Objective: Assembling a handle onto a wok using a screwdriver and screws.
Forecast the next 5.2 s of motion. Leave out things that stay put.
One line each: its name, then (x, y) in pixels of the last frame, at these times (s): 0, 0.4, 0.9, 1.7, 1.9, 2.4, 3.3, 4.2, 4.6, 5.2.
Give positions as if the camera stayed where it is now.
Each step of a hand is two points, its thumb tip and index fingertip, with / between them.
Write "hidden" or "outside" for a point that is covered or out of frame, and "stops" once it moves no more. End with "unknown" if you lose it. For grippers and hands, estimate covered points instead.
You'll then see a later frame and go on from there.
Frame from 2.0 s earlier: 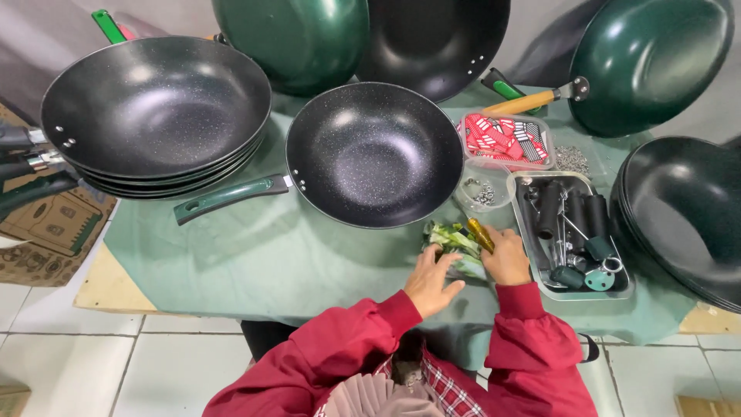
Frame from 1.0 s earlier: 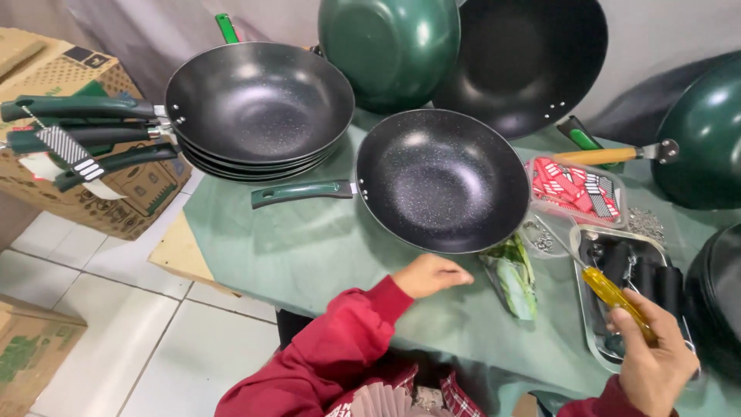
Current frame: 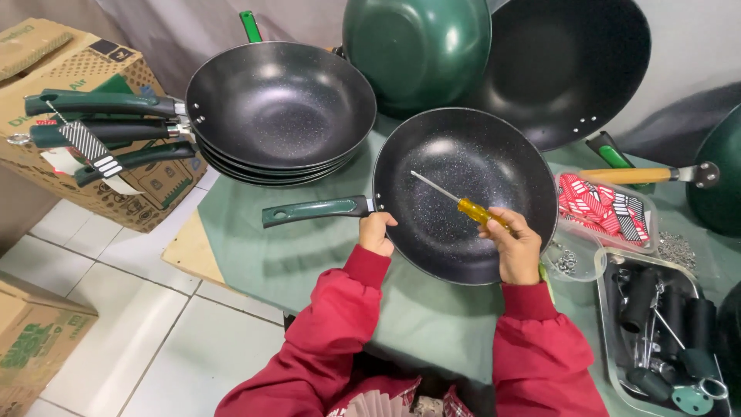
black speckled wok with green handle: (464, 195) (470, 162) (495, 160) stops
yellow-handled screwdriver: (465, 205) (473, 202) (489, 163) (460, 175) stops
left hand: (397, 224)/(389, 212) (393, 198)/(378, 165) (399, 182)/(392, 139) (395, 188)/(390, 153) (394, 187)/(388, 156) (394, 184)/(387, 157) stops
right hand: (490, 222)/(492, 209) (510, 208)/(515, 199) (528, 175)/(537, 167) (501, 180)/(508, 172) (499, 181)/(507, 172) (500, 180)/(507, 173) (502, 181)/(509, 174) (504, 179)/(505, 169) (503, 190)/(509, 160) (508, 191)/(513, 163)

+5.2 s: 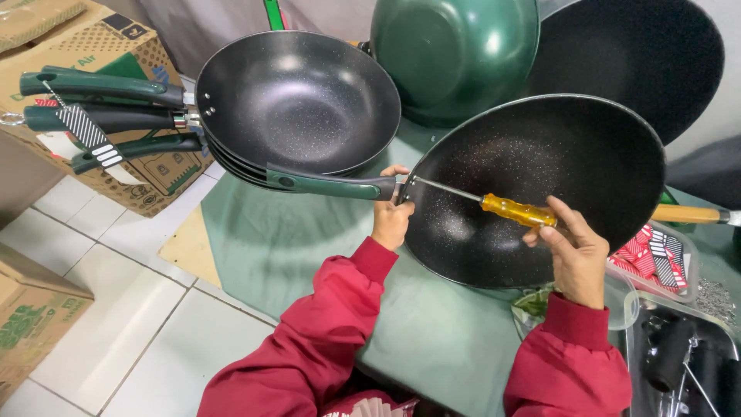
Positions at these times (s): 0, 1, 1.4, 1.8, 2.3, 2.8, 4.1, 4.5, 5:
right hand: (543, 228)/(553, 197) (538, 234)/(546, 205) (549, 224)/(542, 209) (538, 233)/(545, 203) (536, 232)/(543, 204) (542, 225)/(537, 205) (541, 227)/(540, 203) stops

